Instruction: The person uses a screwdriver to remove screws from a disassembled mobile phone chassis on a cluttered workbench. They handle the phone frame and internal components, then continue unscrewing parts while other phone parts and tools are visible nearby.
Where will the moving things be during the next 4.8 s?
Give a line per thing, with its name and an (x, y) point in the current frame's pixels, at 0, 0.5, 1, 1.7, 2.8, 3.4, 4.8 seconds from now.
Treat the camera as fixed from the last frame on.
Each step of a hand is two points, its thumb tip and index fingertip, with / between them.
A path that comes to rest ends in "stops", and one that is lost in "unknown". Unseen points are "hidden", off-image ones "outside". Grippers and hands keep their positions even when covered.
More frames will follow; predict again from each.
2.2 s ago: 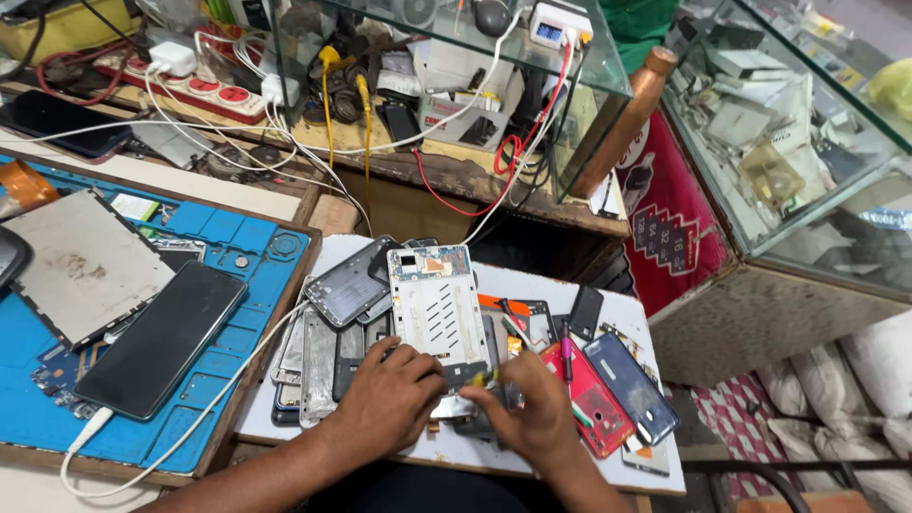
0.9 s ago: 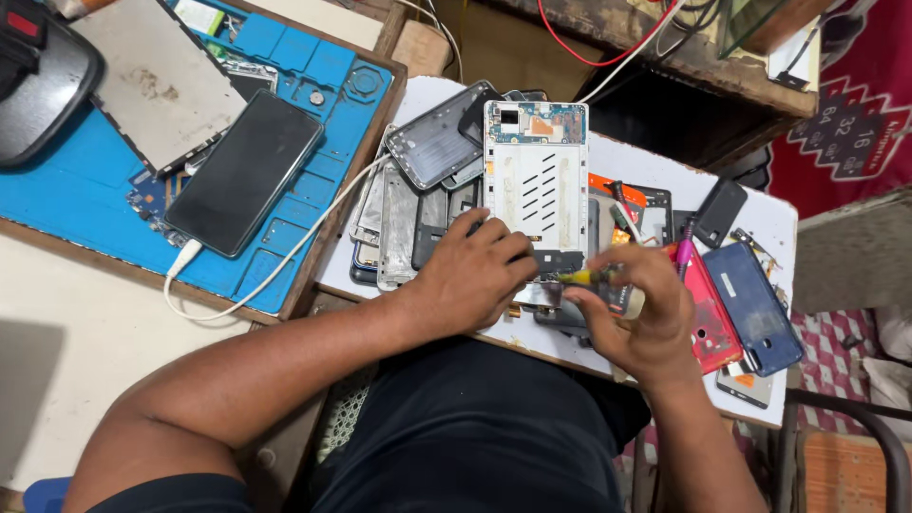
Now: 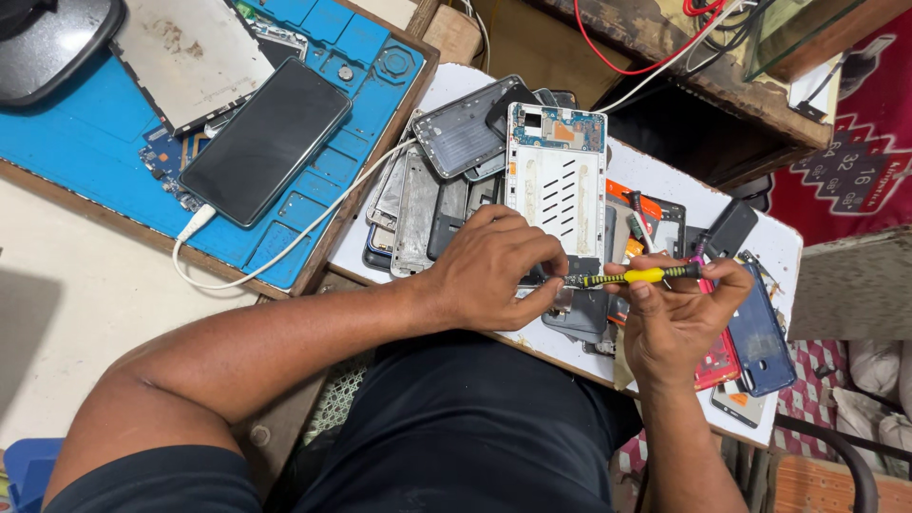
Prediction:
yellow and black precision screwdriver: (638, 276) (642, 278) (685, 281) (691, 294) (686, 294) (682, 303) (647, 286)
left hand: (551, 288)/(553, 272) (556, 288)/(550, 277) (553, 273)/(548, 269) (558, 294)/(566, 274) (561, 298)/(570, 285) (559, 294)/(564, 283) (534, 312)/(538, 280)
right hand: (639, 282)/(696, 271) (643, 283)/(700, 277) (683, 284)/(744, 285) (689, 298)/(758, 306) (681, 298)/(753, 307) (675, 307)/(753, 323) (639, 292)/(701, 287)

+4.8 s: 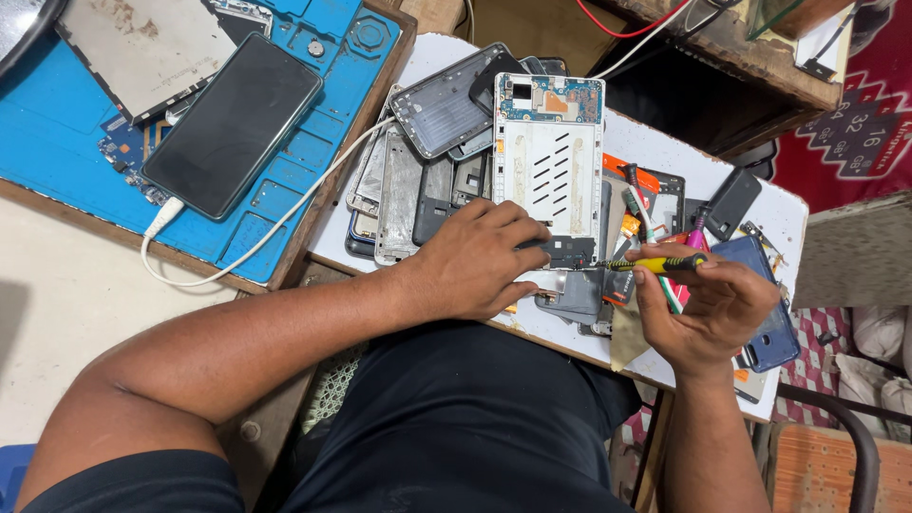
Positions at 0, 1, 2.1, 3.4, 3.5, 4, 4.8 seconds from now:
yellow and black precision screwdriver: (648, 265) (640, 264) (641, 267) (629, 302) (632, 303) (638, 307) (647, 286)
left hand: (531, 295)/(535, 262) (528, 299)/(539, 262) (528, 300)/(530, 264) (540, 297)/(534, 285) (539, 297)/(535, 283) (544, 297)/(540, 284) (532, 303)/(540, 258)
right hand: (640, 271)/(706, 266) (628, 268)/(685, 265) (635, 274)/(692, 267) (623, 313)/(703, 312) (626, 314)/(706, 314) (631, 314)/(712, 318) (641, 296)/(718, 292)

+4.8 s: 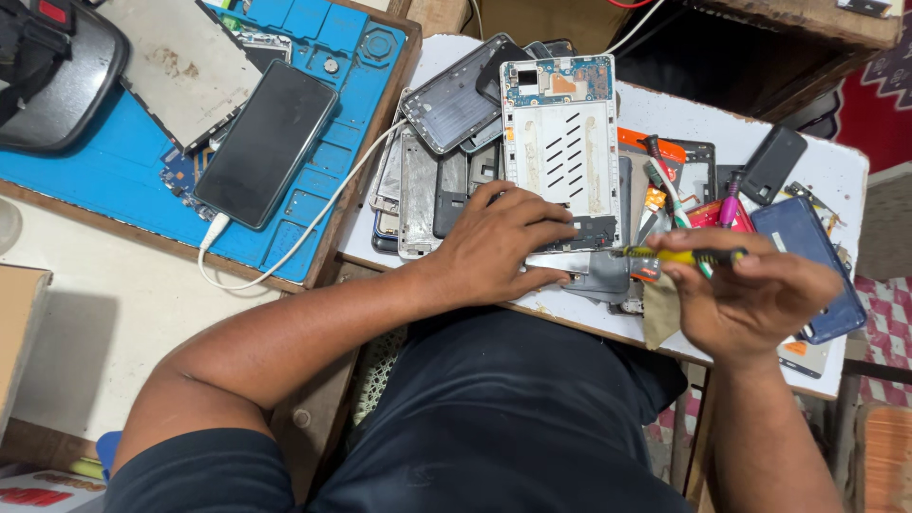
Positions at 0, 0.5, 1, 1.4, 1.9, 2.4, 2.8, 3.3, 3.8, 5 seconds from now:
yellow and black precision screwdriver: (675, 255) (668, 242) (664, 240) (651, 239) (643, 236) (641, 239) (663, 235) (640, 233) (653, 230) (646, 227)
right hand: (671, 266)/(751, 255) (663, 253)/(722, 236) (662, 251)/(717, 236) (648, 255)/(695, 234) (629, 253)/(686, 232) (631, 249)/(685, 241) (636, 240)/(712, 230) (625, 245)/(687, 226) (648, 242)/(705, 230) (625, 226)/(683, 210)

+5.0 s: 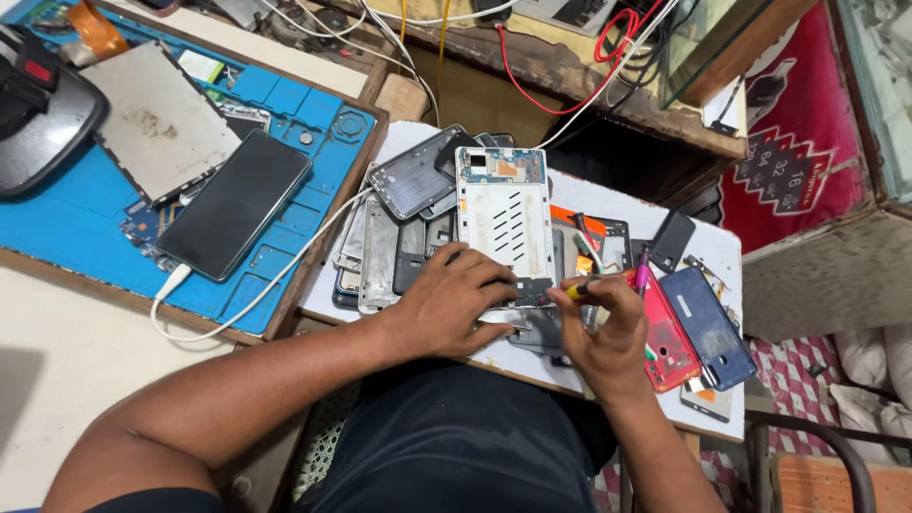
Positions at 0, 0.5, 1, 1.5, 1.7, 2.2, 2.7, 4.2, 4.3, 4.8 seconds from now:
yellow and black precision screwdriver: (573, 292) (611, 277) (591, 288) (599, 290) (619, 287) (617, 290) (617, 294) (607, 309) stops
left hand: (506, 334)/(509, 295) (516, 328)/(516, 281) (519, 311)/(511, 294) (513, 288)/(514, 283) stops
right hand: (557, 291)/(600, 278) (604, 287)/(658, 267) (585, 294)/(636, 280) (594, 294)/(646, 282) (607, 292)/(665, 280) (611, 293)/(675, 293) (602, 297)/(668, 305) (599, 309)/(661, 319) (599, 309)/(661, 319) (597, 306)/(659, 311)

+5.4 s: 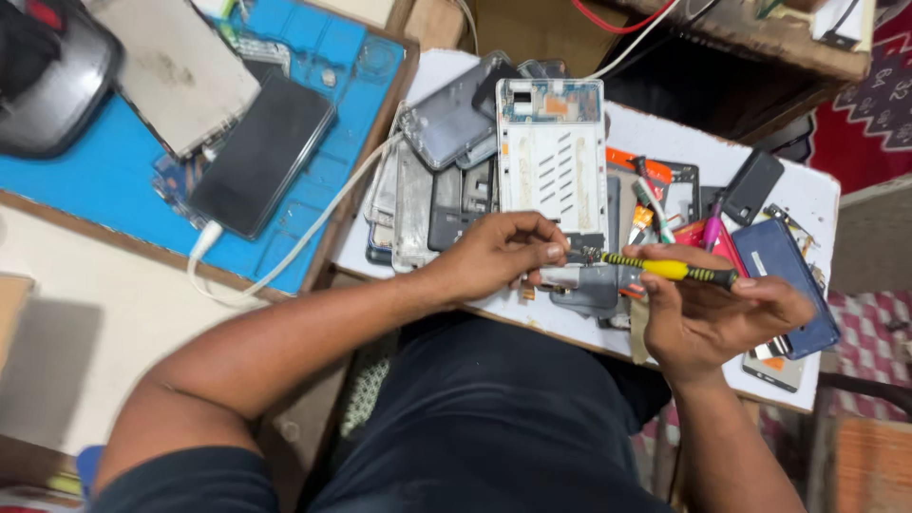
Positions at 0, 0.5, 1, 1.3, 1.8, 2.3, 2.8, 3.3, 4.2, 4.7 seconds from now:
yellow and black precision screwdriver: (664, 268) (644, 260) (686, 305) (666, 304) (657, 297) (671, 276) (646, 258) (642, 256) stops
left hand: (546, 260)/(552, 262) (529, 239)/(534, 244) (545, 269)/(556, 269) (551, 265)/(562, 270) (552, 259)/(564, 266) (547, 252)/(558, 220) (537, 309)/(540, 265) stops
right hand: (644, 288)/(717, 293) (619, 278)/(693, 285) (661, 310)/(763, 332) (651, 304)/(745, 319) (642, 298)/(733, 314) (655, 281)/(745, 290) (631, 266)/(690, 259) (630, 264)/(689, 255) (628, 271)/(683, 265) (627, 268)/(681, 263)

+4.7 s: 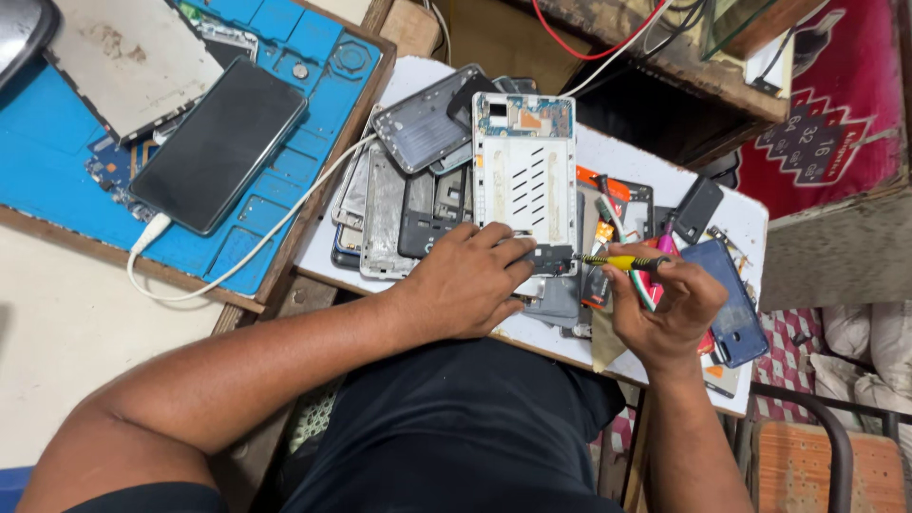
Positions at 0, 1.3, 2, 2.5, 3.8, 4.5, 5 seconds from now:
yellow and black precision screwdriver: (620, 262) (592, 248) (582, 258) (595, 254) (578, 246) (576, 250) (565, 263)
left hand: (518, 309)/(521, 265) (512, 296)/(520, 251) (505, 296)/(510, 255) (511, 294)/(520, 251) (510, 303)/(530, 243) (518, 311)/(532, 241) (522, 324)/(542, 244)
right hand: (606, 270)/(663, 267) (573, 252)/(627, 237) (574, 256)/(616, 245) (587, 261)/(625, 252) (561, 256)/(603, 246) (554, 257)/(602, 251) (550, 274)/(592, 273)

